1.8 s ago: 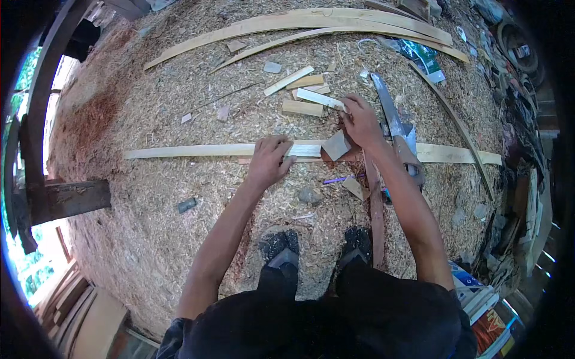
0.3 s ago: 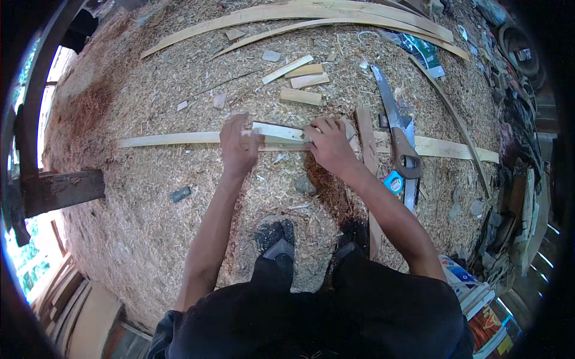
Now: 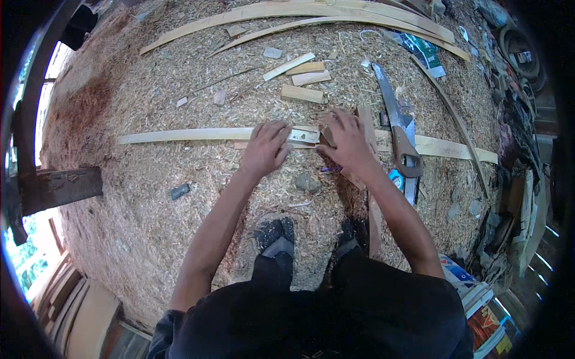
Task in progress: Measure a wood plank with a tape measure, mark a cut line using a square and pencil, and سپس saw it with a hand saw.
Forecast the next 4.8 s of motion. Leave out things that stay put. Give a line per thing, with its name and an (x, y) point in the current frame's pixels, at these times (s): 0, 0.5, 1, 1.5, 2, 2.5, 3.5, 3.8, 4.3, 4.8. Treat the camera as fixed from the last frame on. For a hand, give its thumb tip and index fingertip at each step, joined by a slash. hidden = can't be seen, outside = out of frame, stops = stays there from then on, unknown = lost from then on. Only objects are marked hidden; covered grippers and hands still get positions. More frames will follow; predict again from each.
short white wood slat with dark knots: (293, 135) (294, 135) (299, 134) (291, 134) (291, 134) (291, 134) (293, 130) (294, 130) (351, 144) (345, 103)
blue and pink tape measure: (395, 180) (395, 180) (395, 180) (391, 183) (339, 168) (330, 149) (334, 145) (337, 146) (390, 162) (398, 122)
square grey wood block: (329, 135) (343, 110) stops
left hand: (290, 146)/(289, 127) (291, 143)/(292, 127) (297, 144)/(299, 127) (340, 175)/(346, 162) (332, 158)/(334, 146) (252, 139)/(249, 135) (264, 133)/(260, 126) (262, 132)/(261, 126) (322, 144)/(318, 140) (314, 106)/(310, 99)
right hand: (321, 145)/(325, 116) (320, 143)/(320, 121) (343, 160)/(346, 146) (389, 193)/(391, 171) (336, 176)/(339, 146) (325, 152)/(328, 139) (327, 149)/(327, 133) (329, 150)/(327, 135) (383, 163)/(384, 150) (379, 123)/(377, 112)

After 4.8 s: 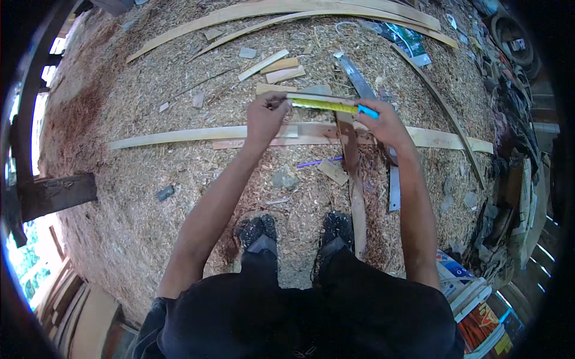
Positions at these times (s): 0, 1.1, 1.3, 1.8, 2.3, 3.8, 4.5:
short white wood slat with dark knots: (321, 98) (285, 82) stops
long narrow pale wood plank: (198, 135) (193, 135) (192, 135) (161, 91) (168, 2) (337, 132) (365, 138)
blue and pink tape measure: (367, 112) (310, 135) (328, 134) (328, 128) (324, 129) (354, 139) (318, 137)
left hand: (289, 103)/(285, 96) (243, 133)/(240, 122) (248, 133)/(250, 121) (219, 45)/(219, 32) unknown
right hand: (358, 116)/(356, 105) (303, 137)/(306, 127) (319, 135)/(321, 128) (330, 105)/(324, 103) (338, 95)/(325, 87) (347, 136)/(351, 129) (313, 141)/(316, 138)

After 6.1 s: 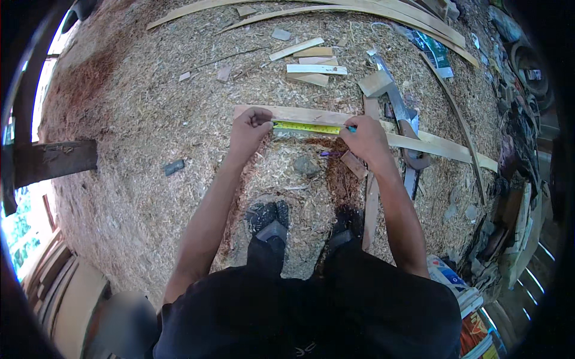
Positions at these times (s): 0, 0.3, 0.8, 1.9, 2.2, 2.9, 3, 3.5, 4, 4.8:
long narrow pale wood plank: (390, 139) (385, 139) (379, 138) (383, 142) (385, 142) (378, 141) (379, 141) (378, 139) (387, 142) (388, 153)
blue and pink tape measure: (350, 130) (345, 132) (340, 136) (346, 140) (348, 141) (351, 141) (350, 141) (347, 137) (362, 139) (366, 150)
black pencil: hidden hidden hidden hidden hidden hidden hidden (418, 187) (426, 180) (391, 173)
left hand: (270, 124)/(268, 115) (320, 129)/(319, 116) (322, 136)/(319, 134) (309, 140)/(306, 135) (309, 139)/(306, 137) (307, 139)/(304, 136) (306, 139)/(303, 138) (305, 135)/(303, 133) (321, 132)/(318, 131) (325, 141)/(323, 140)
right hand: (344, 132)/(347, 128) (339, 134)/(344, 128) (332, 136)/(338, 130) (338, 139)/(342, 130) (335, 148)/(344, 125) (406, 111)/(409, 107) (421, 112)/(421, 112) (361, 169)/(363, 168) (421, 173)/(423, 171) (386, 174)/(380, 161)

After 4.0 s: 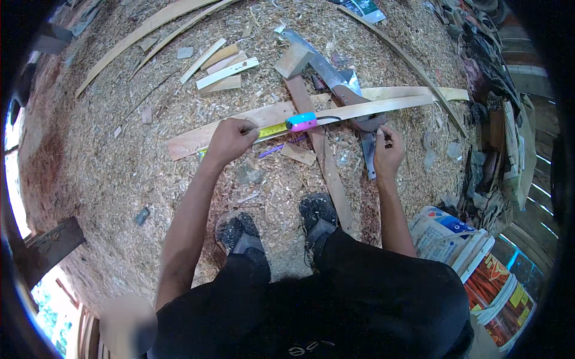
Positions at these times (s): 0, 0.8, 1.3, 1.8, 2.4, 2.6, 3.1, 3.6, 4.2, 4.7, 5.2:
long narrow pale wood plank: (329, 115) (333, 126) (340, 128) stops
blue and pink tape measure: (301, 122) (308, 131) (285, 141) (277, 143) (273, 144) stops
black pencil: (386, 139) (326, 158) (274, 111) (270, 121) (269, 124) stops
left hand: (255, 132)/(254, 131) (263, 140)/(262, 138) (258, 146)/(259, 140) stops
right hand: (379, 132)/(382, 128) (327, 157)/(316, 144) (264, 129)/(265, 125) (263, 136)/(263, 130) stops

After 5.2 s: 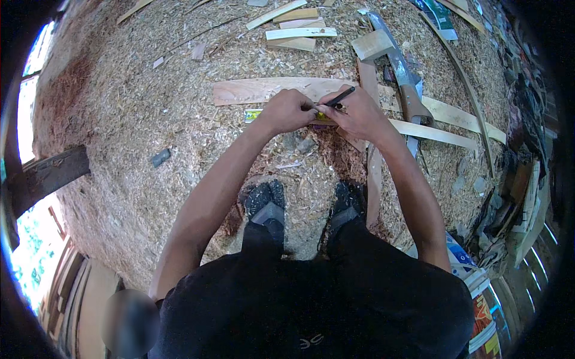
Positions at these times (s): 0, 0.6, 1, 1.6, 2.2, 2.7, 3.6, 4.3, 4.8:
blue and pink tape measure: (323, 118) (325, 118) (329, 118) (324, 117) (326, 118) (328, 117) (327, 117) (349, 115) (342, 113)
black pencil: (338, 99) (339, 98) (335, 98) (337, 98) (339, 98) (335, 96) (337, 96) (358, 80) (351, 121)
right hand: (322, 109)/(321, 104) (322, 107)/(322, 103) (322, 105)/(321, 100) (322, 109)/(321, 104) (324, 108)/(322, 102) (322, 105)/(324, 99) (322, 108)/(322, 101) (333, 84)/(332, 80) (336, 120)/(333, 102)

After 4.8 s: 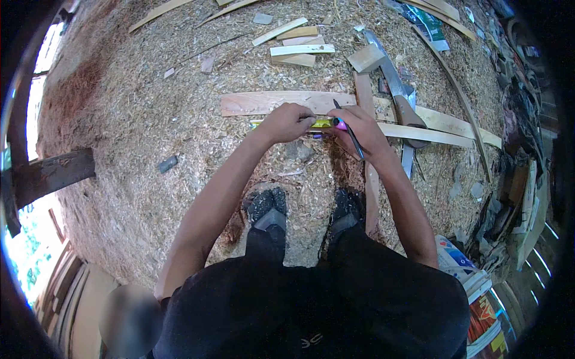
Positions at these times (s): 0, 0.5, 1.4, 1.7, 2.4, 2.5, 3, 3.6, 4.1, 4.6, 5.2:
long narrow pale wood plank: (385, 129) (395, 133) (378, 128) (373, 124) (353, 85) (355, 89) (361, 90) (370, 93) (361, 93) (366, 93) (360, 93)
blue and pink tape measure: (341, 123) (337, 97) (417, 134) (426, 138) (427, 154) stops
black pencil: (349, 131) (350, 109) (418, 142) (436, 152) (351, 159) (348, 158) (381, 159) (356, 171) (370, 156) (366, 161) (396, 168)
small tan wood offcut: (351, 147) (351, 147) (351, 147) (351, 147) (347, 141) (347, 139) (378, 135) (389, 135) stops
left hand: (313, 122)/(312, 120) (307, 88)/(309, 79) (310, 125)/(309, 116) (299, 121)/(296, 113) (285, 111)/(279, 104) (286, 110)/(280, 103) (295, 118)/(290, 103) (305, 113)/(304, 97) (293, 106)/(293, 87) (290, 105)/(290, 85) (291, 105)/(287, 84)
right hand: (335, 130)/(332, 113) (326, 106)/(328, 84) (412, 128)/(420, 119) (437, 135)/(442, 129) (344, 157)/(345, 144) (341, 156)/(342, 143) (370, 147)/(378, 136) (350, 152)/(347, 138) (363, 140)/(364, 133) (357, 148)/(362, 137) (397, 164)/(409, 152)

